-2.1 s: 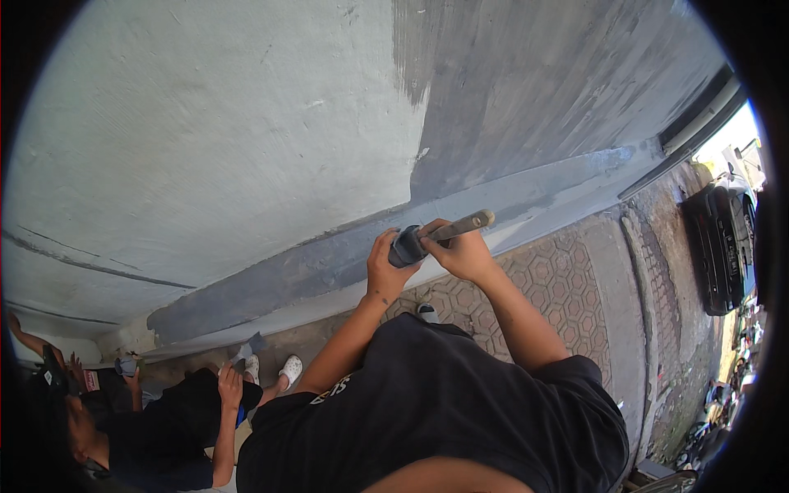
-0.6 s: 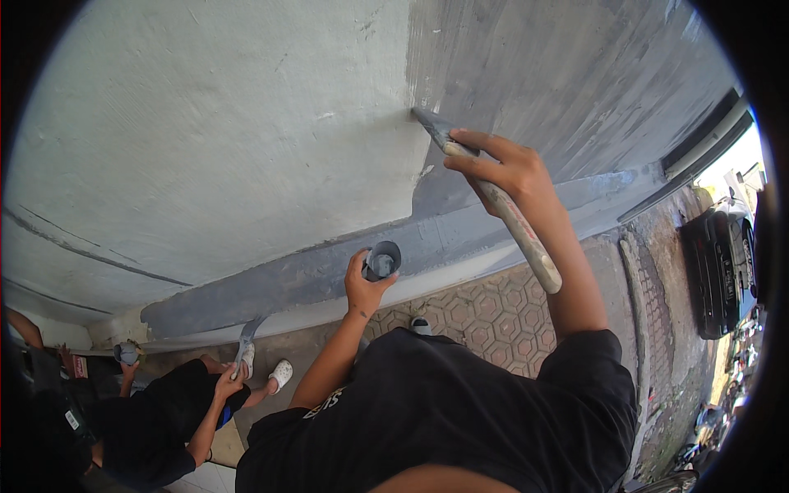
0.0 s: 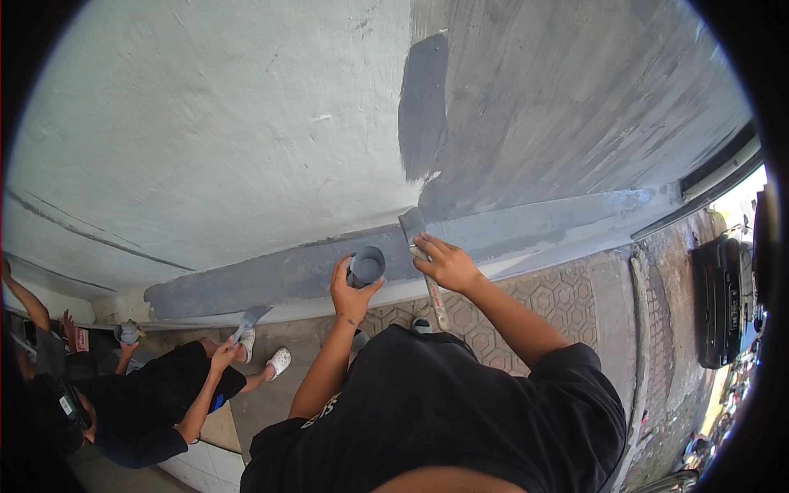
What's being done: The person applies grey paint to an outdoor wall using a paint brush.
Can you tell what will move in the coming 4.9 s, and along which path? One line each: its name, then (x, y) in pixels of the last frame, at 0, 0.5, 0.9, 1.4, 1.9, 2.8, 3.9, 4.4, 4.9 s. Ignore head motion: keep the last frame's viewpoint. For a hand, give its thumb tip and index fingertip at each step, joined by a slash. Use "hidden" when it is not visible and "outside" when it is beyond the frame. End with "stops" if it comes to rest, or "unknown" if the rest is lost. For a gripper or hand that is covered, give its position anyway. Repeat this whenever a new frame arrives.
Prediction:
paint brush with wooden handle: (424, 261) (464, 193) (429, 253) (430, 241) (410, 275) (419, 249) (415, 259) (464, 164) (425, 234)
small cup of grey paint: (366, 266) (361, 260) (354, 262) (351, 264) (351, 268) (344, 261) (323, 268) (320, 268) (326, 262)
left hand: (380, 278)/(353, 257) (376, 271)/(349, 250) (368, 274)/(343, 252) (364, 276)/(339, 255) (364, 278)/(340, 257) (356, 273)/(334, 252) (331, 281)/(314, 256) (328, 282)/(313, 256) (335, 277)/(318, 251)
right hand: (425, 267)/(419, 261) (464, 208)/(456, 197) (428, 261)/(428, 259) (431, 246)/(428, 244) (411, 282)/(407, 280) (420, 255)/(417, 255) (417, 266)/(409, 262) (463, 171)/(447, 171) (430, 246)/(419, 242)

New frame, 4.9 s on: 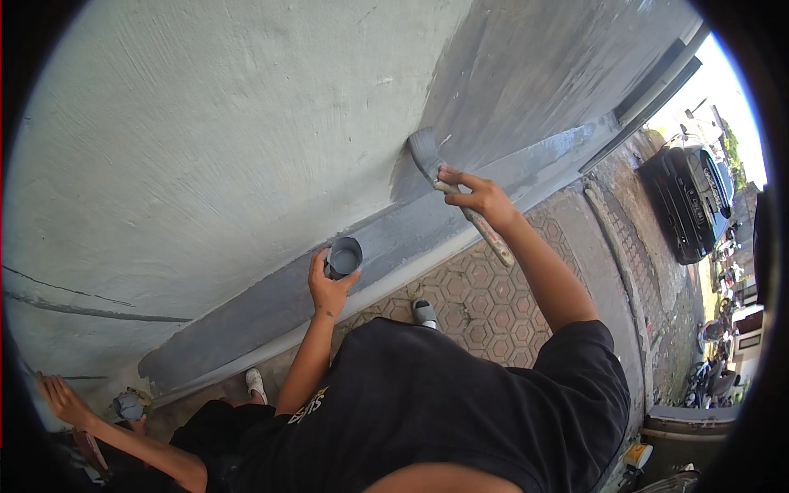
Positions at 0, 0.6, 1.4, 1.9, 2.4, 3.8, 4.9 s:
paint brush with wooden handle: (451, 192) hidden hidden outside hidden hidden (411, 234)
small cup of grey paint: (343, 258) (357, 244) (368, 229) (361, 231) (369, 227) (372, 232) (368, 249)
left hand: (356, 270)/(330, 250) (372, 255)/(344, 238) (383, 239)/(355, 221) (378, 240)/(349, 225) (386, 238)/(355, 223) (388, 241)/(357, 225) (385, 261)/(357, 234)

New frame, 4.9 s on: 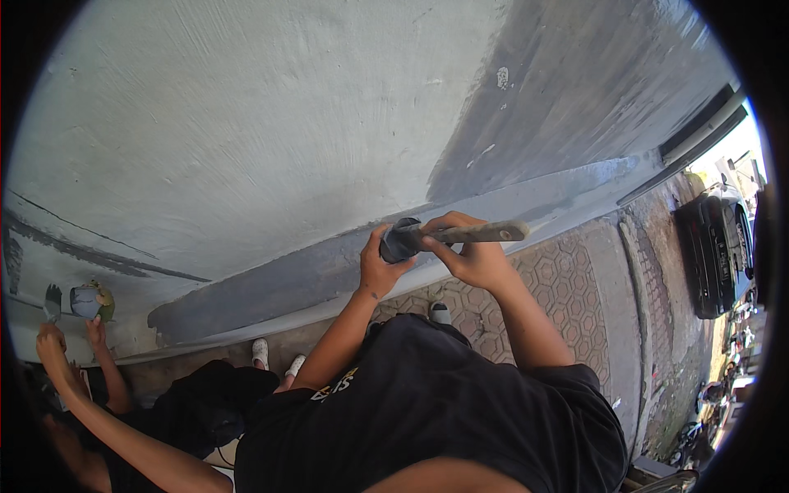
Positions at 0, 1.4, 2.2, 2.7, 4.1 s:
paint brush with wooden handle: (444, 235) (472, 211) hidden hidden (454, 237)
small cup of grey paint: (398, 243) (365, 245) (375, 231) (374, 229) (375, 247)
left hand: (413, 257)/(390, 226) (378, 258)/(354, 231) (389, 247)/(367, 219) (389, 245)/(367, 217) (389, 264)/(367, 234)
right hand: (430, 243)/(430, 232) (470, 207)/(471, 202) unknown

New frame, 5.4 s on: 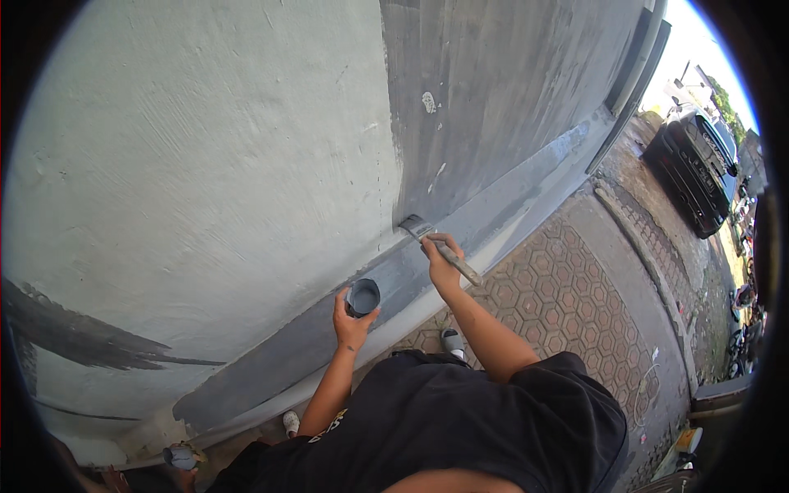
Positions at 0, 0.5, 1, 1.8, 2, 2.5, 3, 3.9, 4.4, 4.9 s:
paint brush with wooden handle: (438, 245) (449, 148) (439, 273) (433, 272) (430, 243) (424, 260) (425, 229) (422, 237) (416, 260) (420, 261)
small cup of grey paint: (362, 298) (359, 293) (349, 298) (351, 302) stops
left hand: (378, 308)/(349, 286) (376, 302)/(347, 282) (366, 306)/(337, 288) (368, 310)/(339, 291) stops
right hand: (426, 240)/(428, 238) (444, 150)/(451, 146) (429, 272)/(431, 271) (423, 267)/(424, 267) (420, 237)/(421, 236) (414, 257)/(415, 257) (421, 231)/(424, 227) (417, 240)/(420, 237) (404, 255)/(405, 254) (416, 259)/(416, 259)

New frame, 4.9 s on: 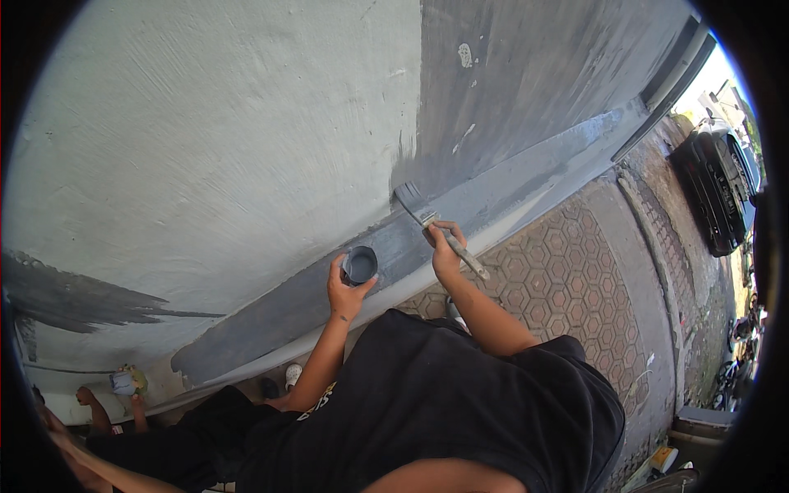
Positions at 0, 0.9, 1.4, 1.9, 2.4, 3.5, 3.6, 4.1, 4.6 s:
paint brush with wooden handle: (438, 228) (438, 232) (494, 89) (446, 242) (494, 43) (451, 223) (450, 211) (478, 42) (474, 99)
small cup of grey paint: (359, 266) (369, 267) (369, 264) (367, 265) (372, 262) (370, 261) (369, 258) (374, 255) (372, 252)
left hand: (374, 277)/(348, 253) (384, 278)/(356, 253) (385, 276)/(357, 250) (384, 276)/(355, 251) (389, 274)/(359, 249) (385, 271)/(357, 248) (386, 270)/(358, 246) stops
right hand: (433, 225)/(434, 225) (432, 229)/(433, 229) (489, 85)/(493, 82) (437, 230)/(438, 230) (493, 37)/(497, 35) (441, 212)/(443, 211) (439, 205)/(441, 205) (473, 35)/(480, 33) (461, 88)/(464, 87)

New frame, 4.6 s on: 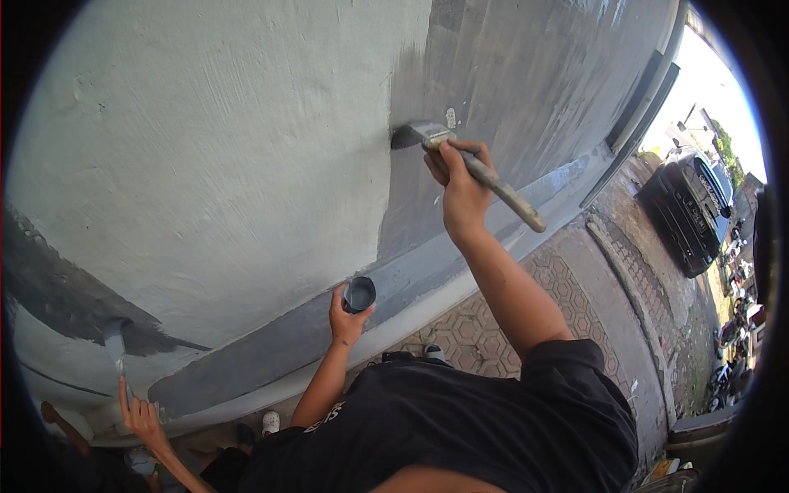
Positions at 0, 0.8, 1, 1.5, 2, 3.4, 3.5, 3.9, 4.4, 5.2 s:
paint brush with wooden handle: (456, 154) (454, 167) (528, 22) (468, 156) outside (491, 11) outside outside (445, 197) (374, 264)
small cup of grey paint: (359, 295) (358, 297) (360, 299) (359, 300) (364, 295) (369, 298) (371, 297) (380, 299) (378, 297) (348, 296)
left hand: (373, 306)/(348, 285) (372, 308)/(348, 287) (373, 310)/(348, 289) (372, 312)/(348, 291) (379, 305)/(352, 286) (387, 301)/(355, 293) (390, 300)/(357, 291) (398, 301)/(365, 297) (394, 301)/(361, 295) (363, 304)/(331, 289)
right hand: (447, 145)/(448, 144) (445, 159)/(446, 159) outside (463, 153)/(465, 153) outside (476, 19)/(470, 12) outside unknown

